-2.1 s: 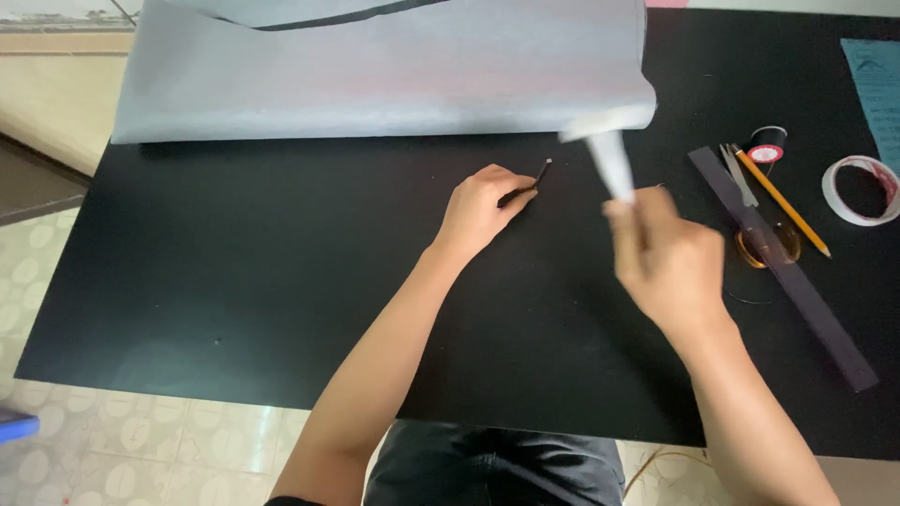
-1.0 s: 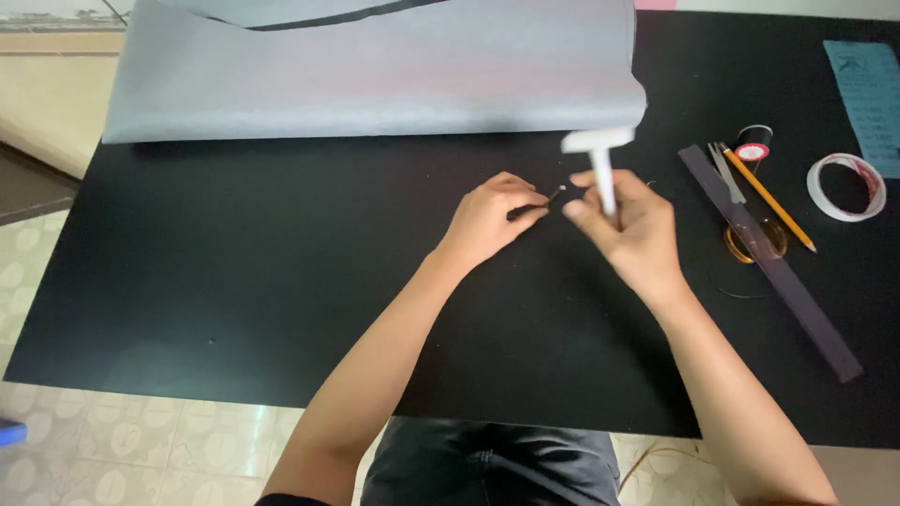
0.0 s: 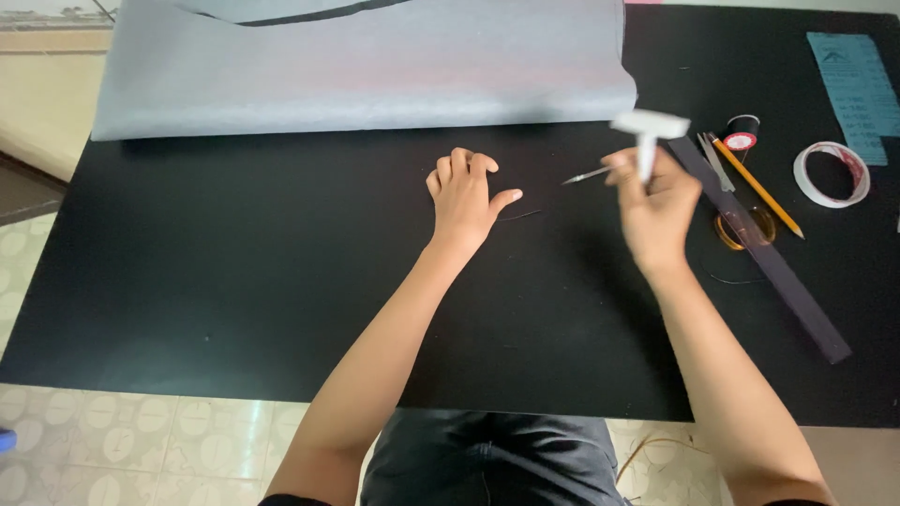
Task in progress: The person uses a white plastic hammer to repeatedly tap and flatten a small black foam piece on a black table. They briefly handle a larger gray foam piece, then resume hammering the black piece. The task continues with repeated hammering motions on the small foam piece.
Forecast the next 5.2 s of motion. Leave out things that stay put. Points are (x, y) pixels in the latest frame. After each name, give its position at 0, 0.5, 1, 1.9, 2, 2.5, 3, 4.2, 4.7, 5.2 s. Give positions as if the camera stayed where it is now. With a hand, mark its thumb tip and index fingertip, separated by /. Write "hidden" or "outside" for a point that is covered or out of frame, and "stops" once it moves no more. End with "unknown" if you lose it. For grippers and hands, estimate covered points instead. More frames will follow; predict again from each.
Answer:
white plastic hammer: (645, 155) (617, 175) (608, 172) (602, 182) stops
metal pronged stitching chisel: (593, 173) (630, 215) stops
heart-shaped black and gray piece: (520, 190) (513, 187) (542, 179) hidden hidden hidden (712, 181) (541, 196) (588, 250) (623, 284)
left hand: (512, 194)/(491, 176) (510, 190)/(500, 178) (539, 150)/(486, 72) (675, 139)/(632, 20) (676, 147)/(631, 33) (673, 152)/(669, 154) (597, 157)/(646, 138) (516, 175)/(511, 163) (573, 199)/(565, 186) (606, 248)/(604, 232)
right hand: (615, 152)/(609, 165) (614, 191)/(628, 199) (604, 179)/(605, 167) (613, 172)/(624, 173) (626, 167)/(639, 188) (692, 181)/(640, 197) (663, 154)/(633, 161) unknown

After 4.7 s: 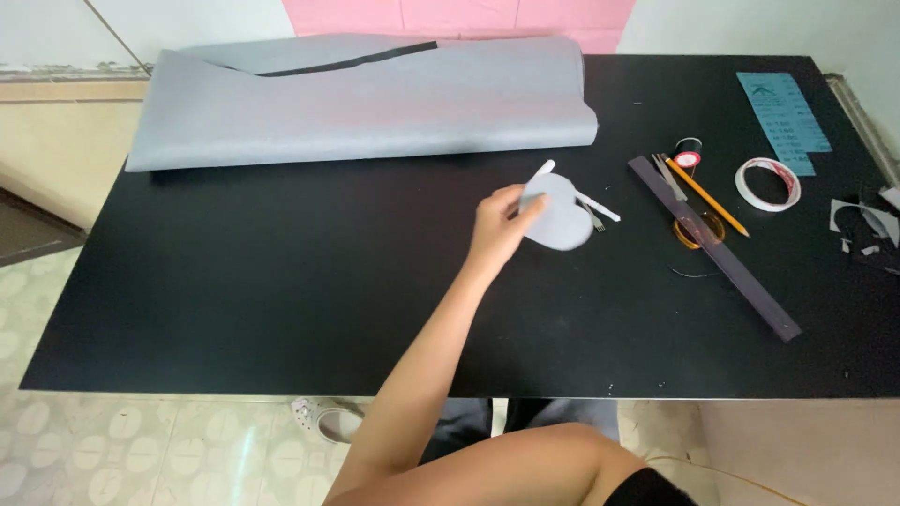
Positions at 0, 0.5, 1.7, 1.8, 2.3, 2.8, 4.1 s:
heart-shaped black and gray piece: (555, 214) (581, 247) (513, 202) (518, 207) (529, 186) (526, 169) (537, 159)
small flat-topped black and gray piece: hidden hidden (683, 256) (710, 244) (522, 198) (534, 200) (540, 187)
left hand: (550, 202)/(542, 193) (580, 243)/(579, 231) (493, 191)/(501, 194) (494, 190)/(499, 192) (500, 183)/(531, 194) (528, 185)/(528, 189) (520, 180)/(530, 192)

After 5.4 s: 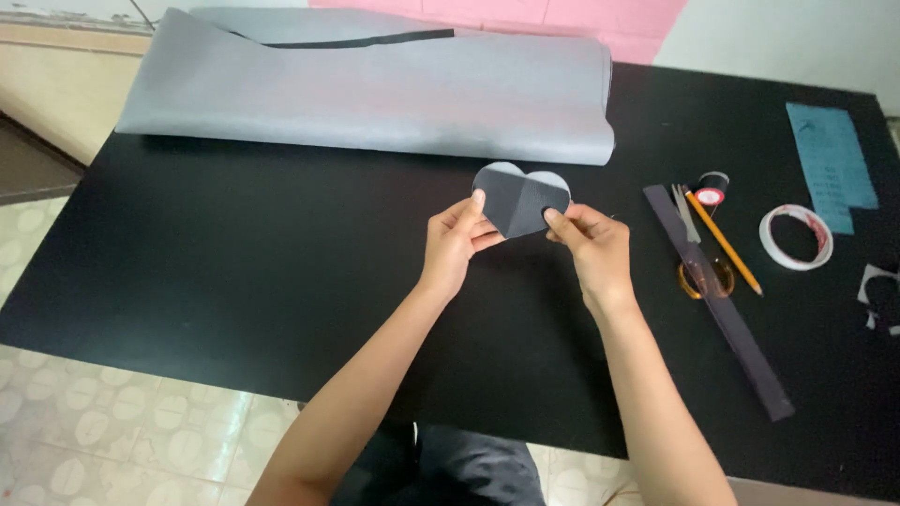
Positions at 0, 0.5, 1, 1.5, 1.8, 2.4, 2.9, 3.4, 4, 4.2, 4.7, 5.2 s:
heart-shaped black and gray piece: (530, 179) (539, 175) (521, 191) (521, 182) (546, 168) (530, 178) (527, 174) (531, 174) (540, 183) (498, 221) (448, 171) (512, 195)
small flat-topped black and gray piece: (517, 202) (529, 200) (529, 205) (525, 196) (524, 198) (514, 205) (510, 204) (516, 204) (521, 211) (527, 207) (502, 236) (488, 267)
left hand: (486, 192)/(503, 196) (492, 203)/(487, 190) (490, 196)/(481, 202) (494, 199)/(487, 203) (494, 196)/(495, 196) (481, 201)/(487, 197) (478, 196)/(480, 192) (486, 200)/(482, 191) (493, 201)/(492, 198) (495, 205)/(493, 201) (419, 182)/(421, 174) (471, 189)/(485, 178)
right hand: (548, 213)/(547, 221) (561, 207)/(560, 209) (568, 216)/(559, 208) (557, 210)/(555, 214) (573, 199)/(577, 194) (557, 212)/(566, 199) (557, 209)/(560, 201) (562, 204)/(565, 202) (560, 211)/(561, 215) (564, 211)/(559, 222) (544, 225)/(556, 223) (547, 210)/(543, 209)

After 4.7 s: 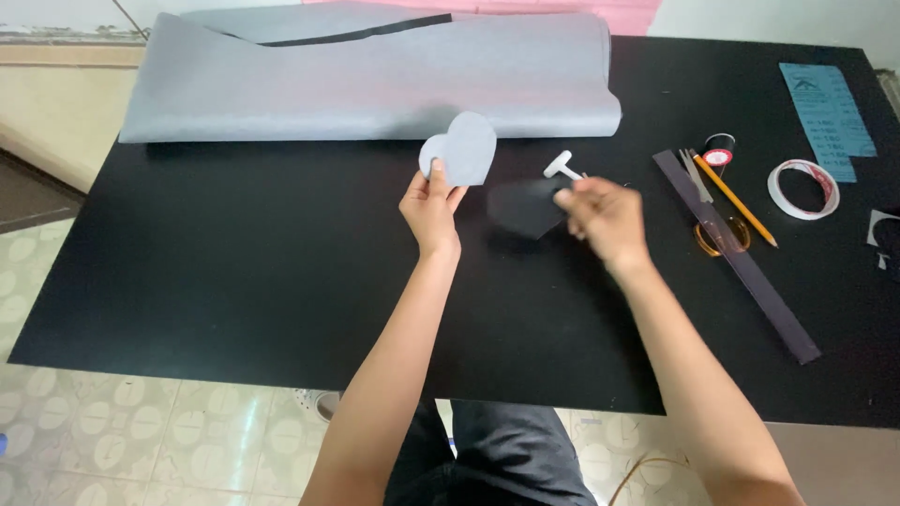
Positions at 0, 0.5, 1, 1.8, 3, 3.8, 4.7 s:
white plastic hammer: (571, 173) (571, 173) (571, 173) (571, 173) (616, 178) (724, 165) (560, 191)
metal pronged stitching chisel: (605, 189) (605, 189) (605, 189) (605, 189) (594, 192) (680, 164) (549, 189)
heart-shaped black and gray piece: (461, 152) (530, 168) (891, 107) (770, 192) stops
small flat-topped black and gray piece: (527, 208) (520, 237) (520, 237) (520, 237) (535, 221) (519, 182) (532, 210)
left hand: (437, 163)/(437, 156) (493, 163)/(504, 153) (527, 213)/(513, 194) (537, 235)/(518, 213) (526, 234)/(522, 227) (506, 193)/(494, 192) (521, 217)/(521, 210)
right hand: (563, 196)/(574, 193) (568, 179)/(563, 179) (891, 144)/(868, 168) (597, 189)/(604, 182) (601, 205)/(606, 205) (680, 154)/(677, 155) (540, 196)/(549, 206)

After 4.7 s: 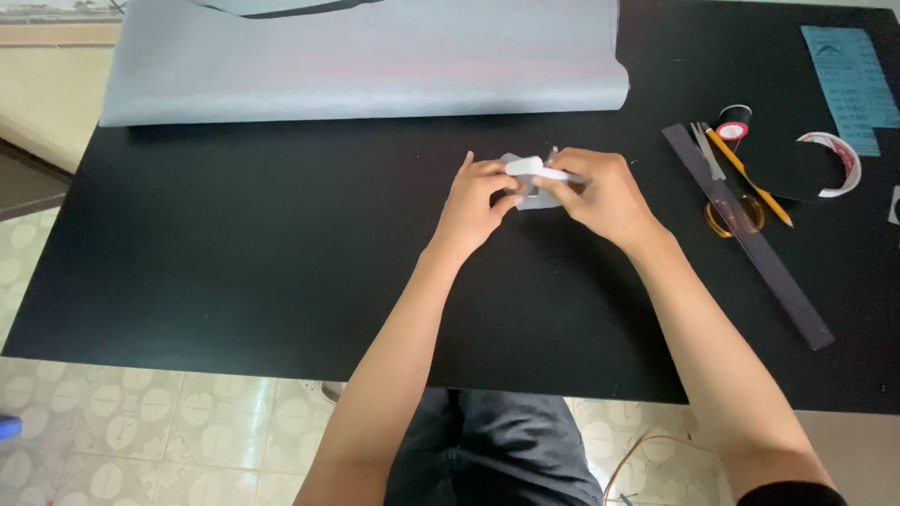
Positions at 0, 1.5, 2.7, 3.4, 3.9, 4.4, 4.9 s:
white plastic hammer: (554, 174) (639, 126) (545, 174) (543, 175) (542, 176) (540, 181) (559, 174)
metal pronged stitching chisel: (543, 171) (621, 142) (537, 183) (537, 184) (535, 185) stops
right hand: (539, 175)/(549, 185) (625, 126)/(619, 134) (537, 182)/(542, 181) (537, 184)/(542, 182) (536, 182)/(541, 181) (532, 183)/(539, 189) (545, 178)/(549, 173)

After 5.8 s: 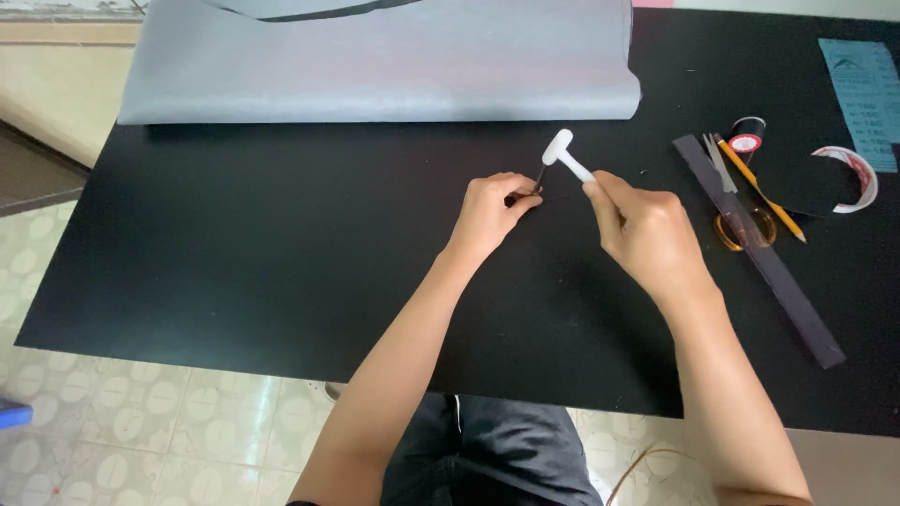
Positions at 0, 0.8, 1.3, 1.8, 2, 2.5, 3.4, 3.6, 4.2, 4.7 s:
white plastic hammer: (577, 169) (554, 185) (580, 163) (580, 162) (580, 163) (581, 163) (578, 166) (600, 151) (588, 159) (601, 152)
right hand: (590, 190)/(590, 184) (570, 200)/(568, 195) (594, 182)/(593, 174) (597, 180)/(596, 175) (593, 182)/(593, 177) (595, 182)/(597, 177) (593, 188)/(592, 184) (611, 170)/(611, 162) (603, 179)/(599, 176) (614, 176)/(610, 160)

